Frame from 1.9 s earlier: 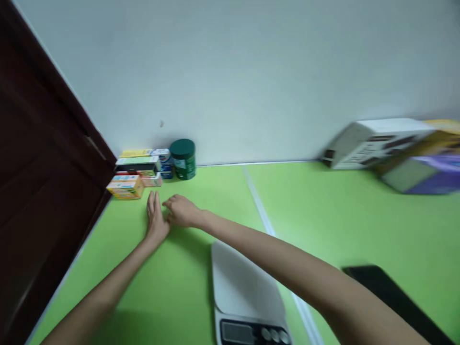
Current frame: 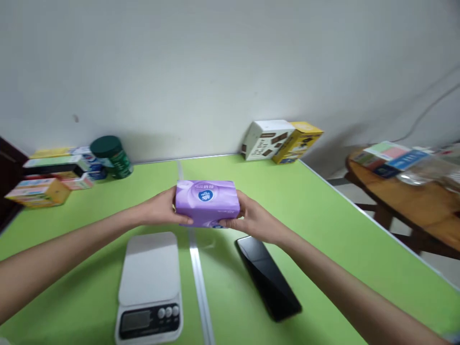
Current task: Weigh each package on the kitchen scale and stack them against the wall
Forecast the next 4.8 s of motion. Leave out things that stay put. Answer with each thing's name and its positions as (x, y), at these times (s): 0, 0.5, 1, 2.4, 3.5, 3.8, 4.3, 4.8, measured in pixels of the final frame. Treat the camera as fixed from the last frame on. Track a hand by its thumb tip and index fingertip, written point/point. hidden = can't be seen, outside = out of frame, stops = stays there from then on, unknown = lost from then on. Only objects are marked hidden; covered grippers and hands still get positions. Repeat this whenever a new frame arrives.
purple tissue pack: (207, 203) (116, 269) (113, 261) (19, 210) hidden hidden hidden hidden
white Super Meal box: (267, 140) (267, 140) (267, 140) (267, 140) (267, 140) (271, 137) (273, 141) (226, 187)
left hand: (191, 224)/(197, 190) (118, 294)/(121, 229) (118, 285)/(129, 234) (27, 219)/(8, 212) (255, 203)/(256, 182) (271, 147)/(274, 125) (273, 142)/(275, 130) (221, 187)/(218, 167)
right hand: (219, 223)/(215, 194) (161, 288)/(163, 234) (160, 263)/(165, 227) (40, 220)/(52, 193) (259, 192)/(256, 188) (275, 161)/(273, 155) (273, 167)/(271, 162) (256, 204)/(252, 170)

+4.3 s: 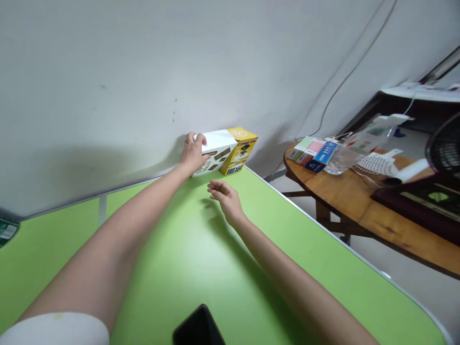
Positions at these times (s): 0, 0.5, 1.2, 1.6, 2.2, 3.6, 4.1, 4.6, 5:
white Super Meal box: (214, 151) (151, 236) outside outside outside outside stops
yellow printed box: (241, 150) (241, 150) (241, 150) (241, 150) (241, 150) (241, 150) (241, 150) (234, 147) (201, 189)
left hand: (208, 157)/(206, 144) (83, 296)/(74, 253) unknown
right hand: (211, 191)/(210, 183) (158, 307)/(162, 223) unknown

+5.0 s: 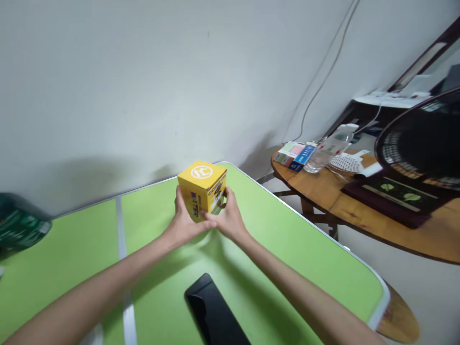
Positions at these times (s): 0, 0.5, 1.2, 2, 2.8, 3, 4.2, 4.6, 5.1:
yellow printed box: (203, 190) (88, 325) (86, 336) outside outside outside outside outside outside
left hand: (210, 222)/(177, 187) outside outside outside outside outside outside outside outside
right hand: (204, 212)/(219, 186) outside outside/(29, 329) outside outside outside outside/(73, 344) outside/(76, 340) outside/(80, 336)

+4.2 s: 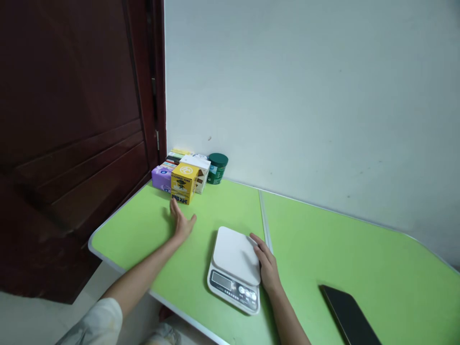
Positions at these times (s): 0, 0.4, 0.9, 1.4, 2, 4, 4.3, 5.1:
yellow printed box: (184, 183) (184, 180) (187, 215) (189, 217) (250, 233) (362, 207) (391, 214) (426, 222)
left hand: (193, 214)/(175, 199) (191, 194)/(169, 184) (189, 233)/(167, 213) (185, 232)/(179, 200) (241, 261)/(240, 208) unknown
right hand: (254, 245)/(249, 236) (255, 243)/(251, 236) (258, 244)/(254, 236) (204, 234)/(194, 211) (253, 262)/(252, 232) (365, 213)/(363, 214) (393, 222)/(391, 222) (418, 232)/(425, 234)

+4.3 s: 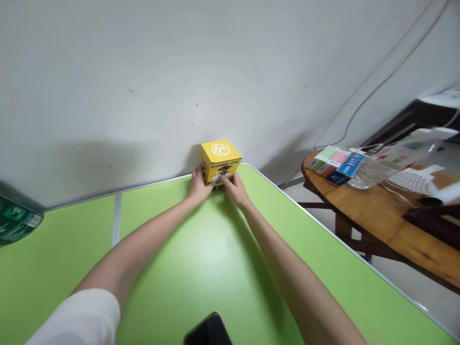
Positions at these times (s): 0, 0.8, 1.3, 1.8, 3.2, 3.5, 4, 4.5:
yellow printed box: (220, 163) (240, 155) (237, 153) (236, 153) (232, 156) stops
right hand: (219, 176)/(222, 172) (238, 169)/(242, 166) (234, 171)/(245, 162) (232, 173)/(243, 164) (232, 180)/(242, 175) (204, 219)/(208, 201) outside outside

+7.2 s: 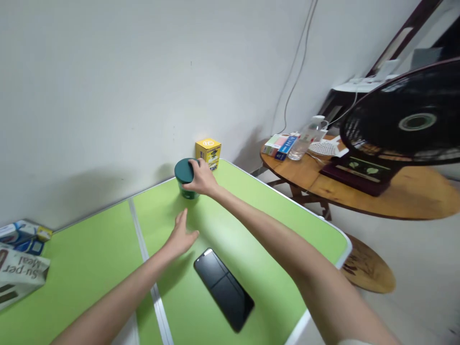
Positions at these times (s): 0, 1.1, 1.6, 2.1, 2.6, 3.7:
white Super Meal box: (20, 275) (20, 275) (20, 275) (20, 275) (21, 274) (124, 305)
green lidded tub: (188, 178) (195, 159) (194, 165) stops
right hand: (184, 186)/(188, 162) (190, 180)/(184, 171) (182, 205)/(181, 202) (118, 297)/(111, 264) (77, 325)/(46, 328) outside/(100, 296)

